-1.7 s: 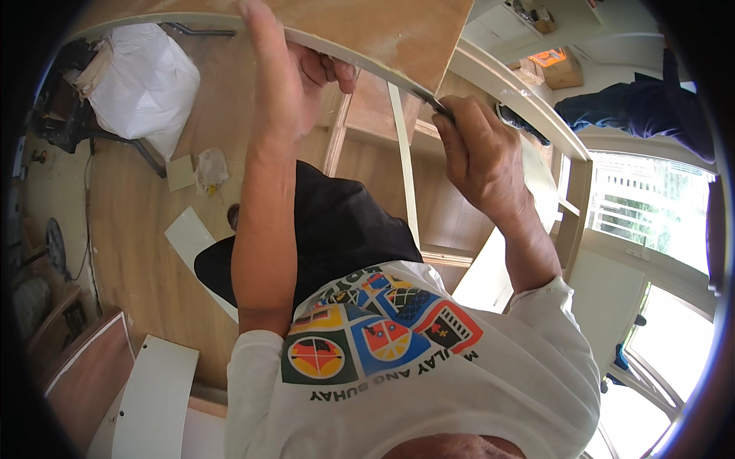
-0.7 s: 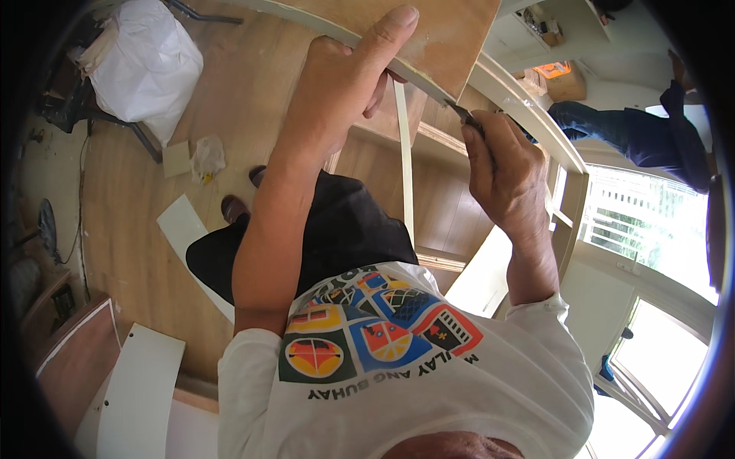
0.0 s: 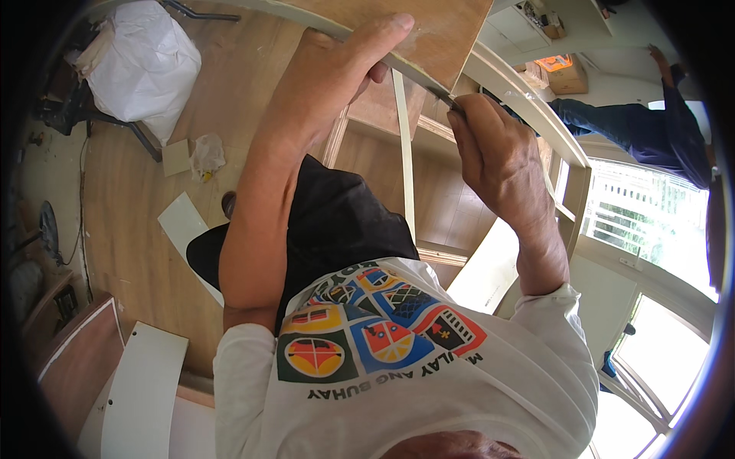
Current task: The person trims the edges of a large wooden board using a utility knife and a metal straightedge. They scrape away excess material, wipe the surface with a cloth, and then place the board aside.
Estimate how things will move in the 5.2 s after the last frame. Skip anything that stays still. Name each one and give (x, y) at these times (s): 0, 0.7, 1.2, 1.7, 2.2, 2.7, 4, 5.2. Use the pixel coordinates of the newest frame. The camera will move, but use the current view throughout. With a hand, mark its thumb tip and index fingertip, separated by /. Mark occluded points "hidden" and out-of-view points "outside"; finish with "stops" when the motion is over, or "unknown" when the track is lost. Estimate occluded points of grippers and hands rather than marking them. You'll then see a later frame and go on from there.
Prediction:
black and yellow utility knife: (455, 107) (444, 96) (458, 129) (432, 172) (424, 199) (439, 181) (425, 187) (329, 191)
left hand: (402, 24)/(377, 64) (397, 13)/(387, 45) (390, 54)/(378, 76) (400, 131)/(409, 115) (370, 102)/(380, 100) (376, 174)/(367, 148) (374, 183)/(372, 182) (341, 208)/(337, 209)
right hand: (457, 120)/(463, 117) (446, 115)/(459, 113) (453, 136)/(452, 138) (416, 148)/(415, 152) (410, 177)/(410, 184) (425, 159)/(423, 160) (426, 149)/(413, 147) (422, 87)/(427, 75)

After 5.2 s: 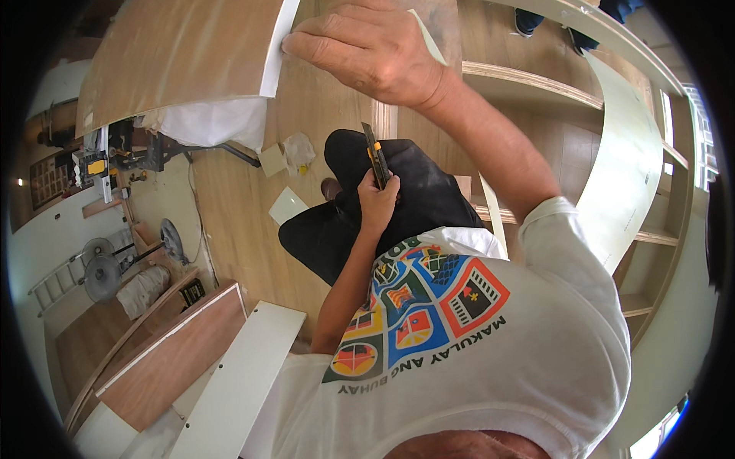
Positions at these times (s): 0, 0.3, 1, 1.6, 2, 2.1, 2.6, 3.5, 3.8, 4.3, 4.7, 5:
clear plastic film strip: hidden hidden (282, 49) (276, 56) (340, 2) outside outside (501, 120) (488, 72) hidden hidden hidden
right hand: (318, 54)/(299, 47) (313, 55)/(309, 44) (317, 55)/(302, 30) (312, 76)/(282, 56) outside outside outside (508, 115)/(507, 111) outside unknown

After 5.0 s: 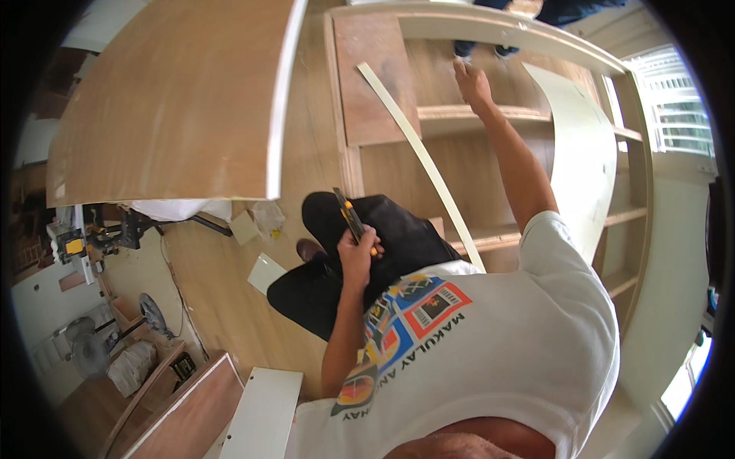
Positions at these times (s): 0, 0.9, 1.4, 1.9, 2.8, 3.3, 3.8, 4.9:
black and yellow utility knife: (356, 223) (351, 240) (349, 260) (316, 248) (381, 182) (357, 173) (348, 150) (350, 142)
crumpled clear plastic film: (459, 62) (432, 181) (363, 240) (356, 274) (305, 243) (348, 235) stops
left hand: (373, 231)/(372, 232) (361, 240)/(370, 239) (352, 258)/(360, 258) (340, 260)/(336, 261) (334, 233)/(321, 221) (376, 229)/(370, 224) stops
right hand: (453, 63)/(456, 77) (434, 178)/(433, 171) (367, 275)/(359, 260) (366, 216)/(362, 202) (350, 178)/(332, 172) (329, 155)/(302, 169) (318, 145)/(297, 161) (326, 151)/(303, 161)

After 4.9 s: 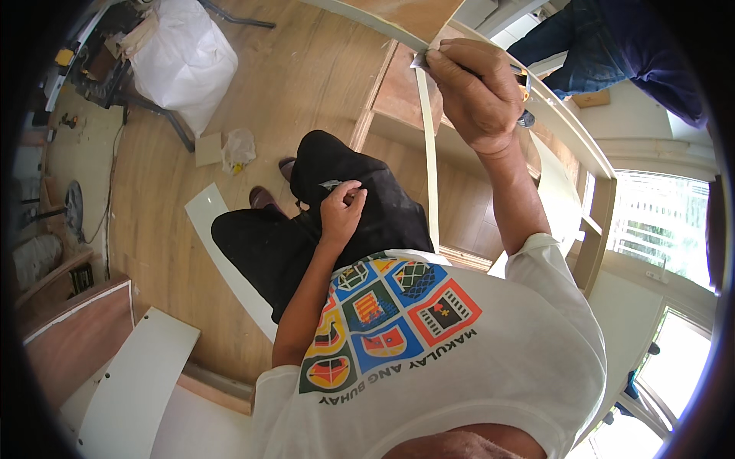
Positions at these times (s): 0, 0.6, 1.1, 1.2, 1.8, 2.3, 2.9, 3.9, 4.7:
black and yellow utility knife: (471, 71) (472, 70) (468, 87) (471, 105) (476, 76) (481, 80) (473, 70) (476, 75) (484, 84)
crumpled clear plastic film: (333, 186) (331, 185) (340, 184) (342, 190) (327, 207) (341, 218) (336, 221) (322, 217) (303, 216)
left hand: (363, 192)/(358, 185) (361, 191)/(356, 185) (358, 191)/(361, 188) (350, 193)/(351, 187) (328, 216)/(326, 197) (317, 198)/(324, 198) (319, 198)/(323, 197) (305, 216)/(285, 187) (304, 209)/(289, 188)
right hand: (434, 69)/(432, 57) (432, 65)/(432, 51) (425, 84)/(416, 70) (422, 96)/(418, 83) (433, 67)/(429, 53) (436, 74)/(436, 61) (433, 62)/(432, 50) (434, 64)/(433, 52) (444, 71)/(447, 57)

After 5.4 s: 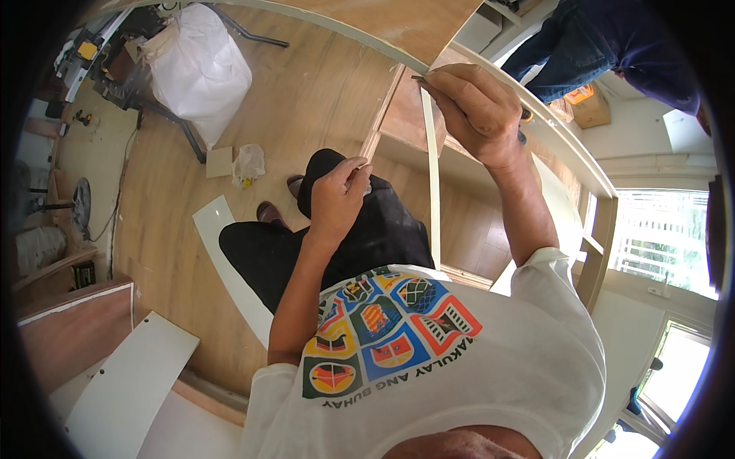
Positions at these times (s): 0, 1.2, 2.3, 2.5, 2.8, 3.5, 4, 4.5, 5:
black and yellow utility knife: (473, 98) (404, 230) (391, 240) stops
crumpled clear plastic film: (366, 184) hidden hidden hidden (403, 127) (411, 119) (391, 105) (370, 91) (332, 116)
left hand: (367, 170)/(364, 163) (411, 83)/(405, 75) (403, 78)/(401, 71) (399, 76)/(397, 69) (400, 79)/(395, 70) (400, 84)/(399, 73) (399, 82)/(403, 71) (384, 72)/(379, 67) (306, 82)/(309, 78)
right hand: (439, 84)/(435, 75) (395, 190)/(393, 192) (376, 203)/(376, 207) stops

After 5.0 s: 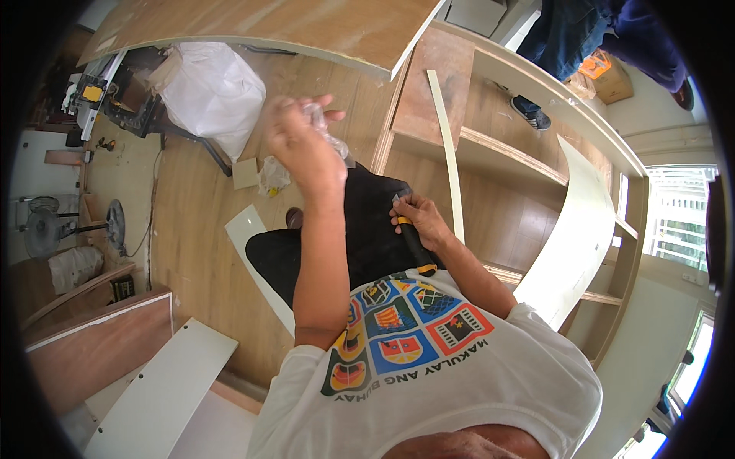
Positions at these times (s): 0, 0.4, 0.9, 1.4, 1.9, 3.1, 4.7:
black and yellow utility knife: (410, 238) (411, 237) (413, 235) (417, 234) (408, 244) (341, 255) (161, 245)
crumpled clear plastic film: (325, 130) (351, 122) (323, 109) (266, 151) (188, 252) (228, 370) (185, 280)
left hand: (293, 102)/(297, 96) (388, 95)/(362, 70) (337, 82)/(332, 80) (222, 141)/(226, 134) (158, 259)/(161, 249) (200, 368)/(200, 366) (165, 287)/(182, 275)
right hand: (395, 202)/(395, 207) (397, 201)/(396, 206) (398, 202)/(398, 206) (401, 197)/(400, 202) (391, 204)/(387, 210) (350, 275)/(347, 252) (161, 242)/(166, 242)

